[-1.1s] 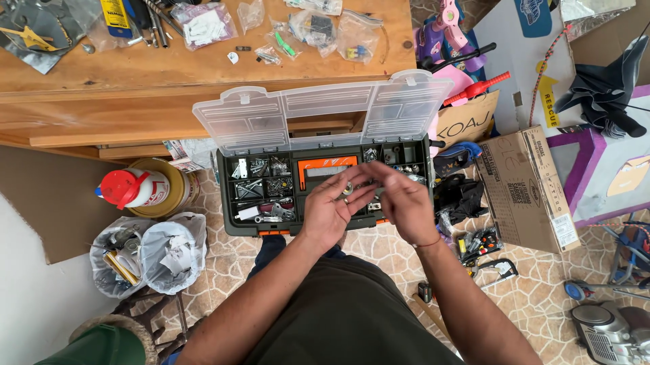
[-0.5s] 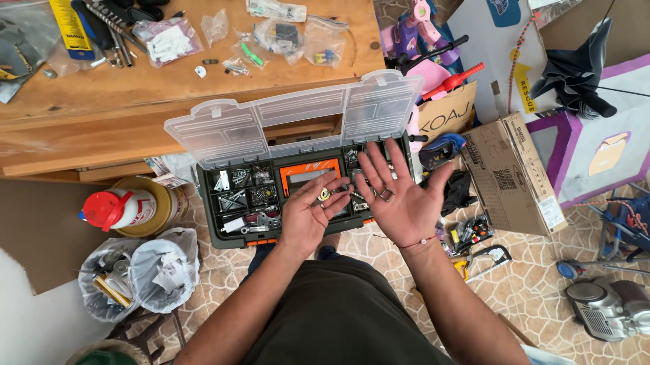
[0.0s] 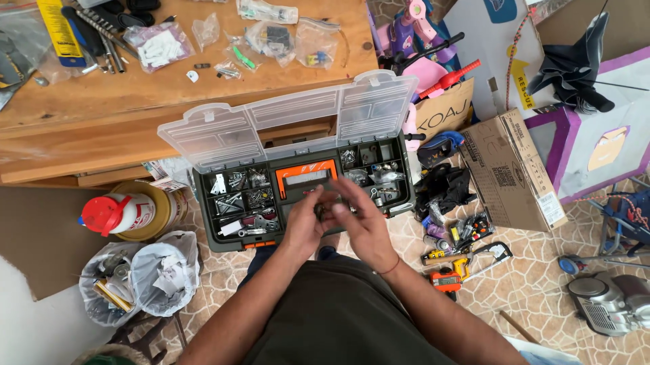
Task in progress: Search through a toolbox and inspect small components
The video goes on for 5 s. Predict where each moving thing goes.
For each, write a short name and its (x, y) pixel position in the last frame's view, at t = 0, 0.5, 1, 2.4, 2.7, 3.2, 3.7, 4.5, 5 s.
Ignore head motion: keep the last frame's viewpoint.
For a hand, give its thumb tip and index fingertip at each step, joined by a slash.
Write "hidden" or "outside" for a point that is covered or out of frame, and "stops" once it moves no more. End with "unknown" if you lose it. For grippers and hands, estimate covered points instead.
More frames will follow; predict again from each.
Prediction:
bunch of small metal fittings: (321, 211) (303, 212) (302, 209) (302, 218) (297, 218) (293, 219) (304, 218) (307, 207) (314, 205)
left hand: (320, 186)/(336, 194) (307, 201)/(312, 189) (304, 196)/(312, 187) (305, 198)/(315, 203) (301, 198)/(310, 203) (296, 199)/(306, 204) (307, 198)/(317, 203) (296, 180)/(322, 184) (303, 178)/(330, 181)
right hand: (338, 207)/(342, 177) (363, 182)/(366, 176) (361, 182)/(367, 171) (361, 173)/(359, 169) (362, 170)/(360, 161) (364, 170)/(363, 167) (381, 139)/(381, 141) (377, 147)/(373, 151) (419, 154)/(346, 148)

